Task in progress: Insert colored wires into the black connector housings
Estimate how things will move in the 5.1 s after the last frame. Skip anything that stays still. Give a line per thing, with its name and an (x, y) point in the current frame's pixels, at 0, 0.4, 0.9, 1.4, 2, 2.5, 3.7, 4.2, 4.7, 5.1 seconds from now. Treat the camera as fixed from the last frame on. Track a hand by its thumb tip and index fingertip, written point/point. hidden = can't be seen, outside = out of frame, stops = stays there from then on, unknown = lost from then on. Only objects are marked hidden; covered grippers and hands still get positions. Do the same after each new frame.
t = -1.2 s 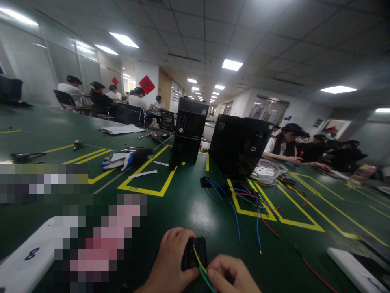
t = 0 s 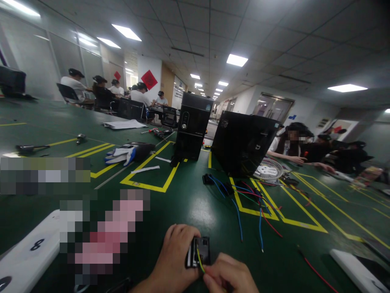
yellow-green wire: (202, 268) (207, 259) (211, 260) (204, 267) (205, 264) (205, 264) (204, 264) (276, 216) (232, 186) (215, 175)
green wire: hidden (211, 282) (212, 286) (213, 287) (215, 288) (213, 288) (211, 283) (213, 285) (209, 274) hidden
left hand: (199, 263)/(201, 244) (202, 265)/(203, 244) (201, 267)/(203, 245) (204, 267)/(204, 247) (205, 267)/(204, 245) (203, 266)/(204, 245) (200, 269)/(203, 246) (200, 269)/(202, 246) (201, 270)/(203, 245) (200, 246)/(201, 241)
right hand: (209, 276)/(209, 289) (212, 263)/(208, 269) (217, 264)/(213, 271) (209, 274)/(204, 277) (212, 272)/(206, 270) (212, 270)/(206, 266) (213, 270)/(207, 267) (278, 226)/(279, 217) unknown

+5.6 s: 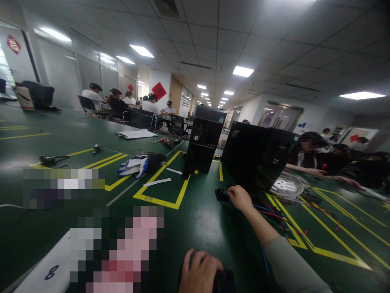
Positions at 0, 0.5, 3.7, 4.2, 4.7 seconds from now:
yellow-green wire: (226, 192) (225, 191) (239, 205) stops
left hand: (221, 277)/(220, 273) (221, 276)/(220, 274) outside/(221, 275) stops

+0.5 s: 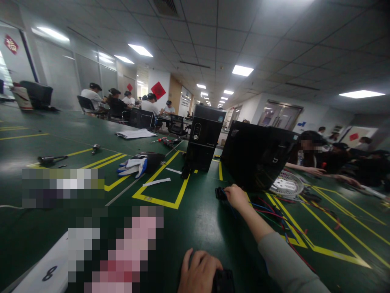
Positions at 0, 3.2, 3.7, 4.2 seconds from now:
yellow-green wire: (224, 190) (239, 204) stops
left hand: (221, 276)/(220, 274) outside/(221, 275) stops

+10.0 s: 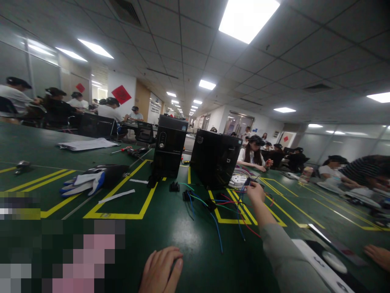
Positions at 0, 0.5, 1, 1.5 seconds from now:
black connector with blue wires: (250, 181) (297, 144) (198, 246) (183, 276)
left hand: (180, 261)/(183, 258) (180, 263)/(183, 260) (172, 266)/(173, 241) (186, 288)/(186, 257)
right hand: (248, 183)/(250, 182) (297, 158)/(308, 150) (218, 254)/(212, 247) (196, 279)/(191, 268)

